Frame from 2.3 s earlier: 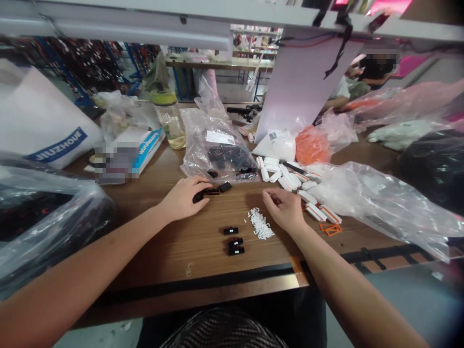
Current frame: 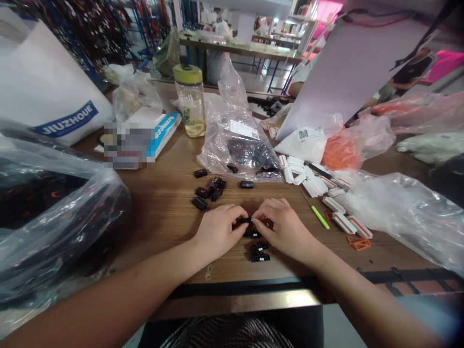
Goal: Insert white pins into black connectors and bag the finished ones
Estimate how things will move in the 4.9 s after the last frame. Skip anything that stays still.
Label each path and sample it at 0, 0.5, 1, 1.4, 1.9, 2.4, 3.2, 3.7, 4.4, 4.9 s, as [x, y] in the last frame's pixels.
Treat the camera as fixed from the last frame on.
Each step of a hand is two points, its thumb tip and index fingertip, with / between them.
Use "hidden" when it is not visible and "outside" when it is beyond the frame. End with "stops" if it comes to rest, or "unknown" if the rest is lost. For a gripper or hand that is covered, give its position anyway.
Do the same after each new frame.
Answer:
black connector: [246, 185] [246, 185] [246, 185] [246, 185] [246, 185] [246, 185] [247, 184] [241, 198] [242, 207] [245, 211]
left hand: [244, 224]/[244, 222] [243, 224]/[243, 221] [242, 224]/[244, 221] [242, 224]/[243, 222] [242, 225]/[243, 223] [244, 225]/[244, 223] [246, 226]/[247, 223] [236, 208]/[242, 195] [236, 210]/[244, 205] [240, 213]/[247, 209]
right hand: [254, 217]/[255, 225] [256, 220]/[251, 224] [283, 210]/[278, 213] [292, 211]/[289, 216] [287, 213]/[286, 217] [252, 219]/[253, 222] [254, 188]/[246, 183] [246, 197]/[248, 201] [289, 216]/[286, 220] [293, 214]/[288, 218]

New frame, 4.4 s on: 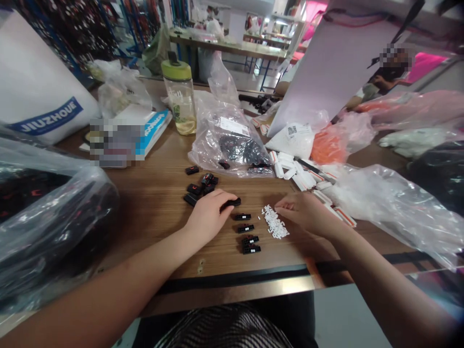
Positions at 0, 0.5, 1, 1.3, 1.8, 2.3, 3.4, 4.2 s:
left hand: [228, 205]/[235, 200] [231, 207]/[238, 203] [233, 208]/[239, 204] [234, 208]/[239, 203] [234, 210]/[238, 203] stops

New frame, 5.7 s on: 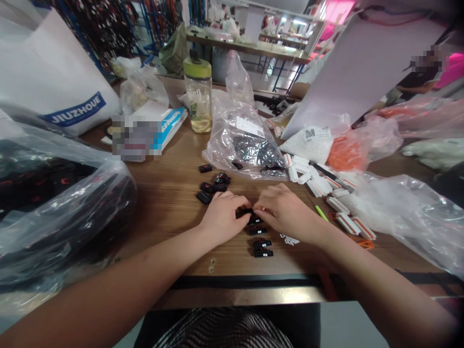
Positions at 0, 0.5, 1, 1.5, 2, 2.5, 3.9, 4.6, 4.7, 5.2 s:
left hand: [246, 214]/[248, 211] [247, 214]/[249, 211] [248, 214]/[249, 211] [248, 214]/[249, 211] [248, 214]/[248, 211] [247, 214]/[249, 211] [246, 215]/[249, 212] [248, 214]/[249, 210] [248, 214]/[250, 210] [220, 184]/[222, 175]
right hand: [257, 208]/[255, 214] [280, 202]/[274, 204] [284, 210]/[281, 213] [291, 205]/[285, 204] [297, 204]/[299, 212] [299, 206]/[298, 210] [257, 210]/[256, 214] [263, 211]/[256, 209] [261, 211]/[255, 211] [264, 208]/[259, 209]

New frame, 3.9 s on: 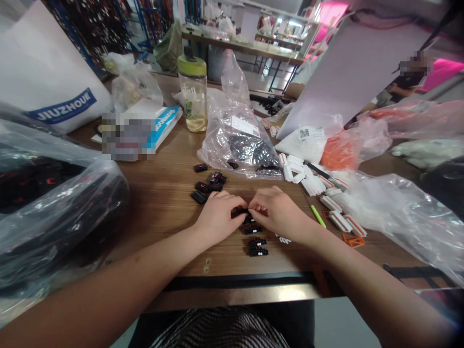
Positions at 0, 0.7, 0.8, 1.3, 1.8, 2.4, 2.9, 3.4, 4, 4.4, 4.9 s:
black connector: hidden hidden hidden hidden [221, 186] [233, 236] [233, 246] [232, 254] stops
left hand: [242, 215]/[244, 211] [243, 213]/[245, 209] [244, 213]/[245, 209] [215, 183]/[217, 175] [220, 192]/[219, 189] [228, 241]/[230, 237] [231, 248]/[233, 245] [232, 257]/[235, 255] stops
right hand: [252, 209]/[251, 213] [257, 210]/[251, 209] [256, 211]/[250, 210] [259, 207]/[254, 208] [295, 213]/[289, 215] [285, 208]/[288, 220] [285, 209]/[283, 213] [249, 252]/[249, 262] [244, 253]/[247, 263] stops

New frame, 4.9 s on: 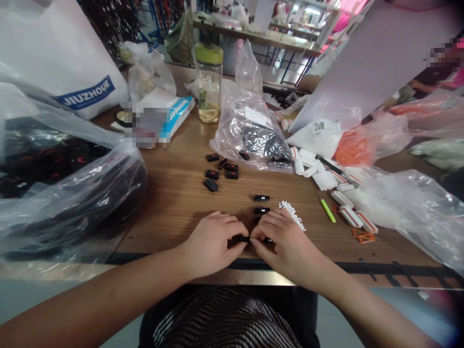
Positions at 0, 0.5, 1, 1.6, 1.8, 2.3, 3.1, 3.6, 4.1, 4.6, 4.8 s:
right hand: [253, 238]/[255, 245] [252, 239]/[254, 249] [265, 232]/[263, 239] [295, 205]/[292, 208] [299, 203]/[295, 207] [305, 203]/[302, 207] [309, 205]/[299, 205] [302, 205]/[302, 210] [302, 205]/[303, 209] [304, 208]/[311, 219] [305, 207]/[306, 214]

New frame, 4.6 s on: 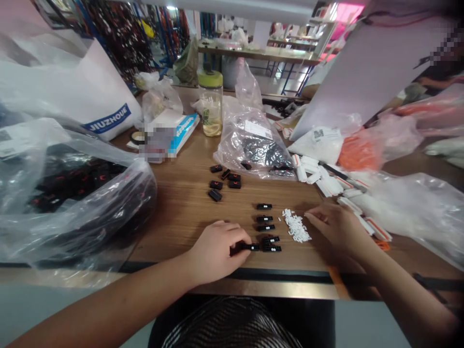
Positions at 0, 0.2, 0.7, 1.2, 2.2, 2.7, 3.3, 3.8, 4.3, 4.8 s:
black connector: hidden hidden hidden hidden hidden [235, 185] [236, 183] [237, 203] [235, 208] [235, 211]
left hand: [246, 251]/[247, 248] [245, 251]/[248, 249] [245, 251]/[246, 249] [244, 251]/[244, 249] [244, 251]/[243, 249] [245, 255]/[245, 252] [234, 180]/[234, 180] [234, 202]/[234, 204] [227, 214]/[233, 211] [235, 214]/[238, 208]
right hand: [307, 216]/[316, 228] [309, 215]/[311, 222] [254, 248]/[257, 256] [251, 245]/[255, 253] [252, 254]/[254, 261] [313, 216]/[321, 230] [314, 217]/[306, 217] [315, 215]/[306, 211] [306, 211]/[303, 213] [307, 211]/[302, 213]

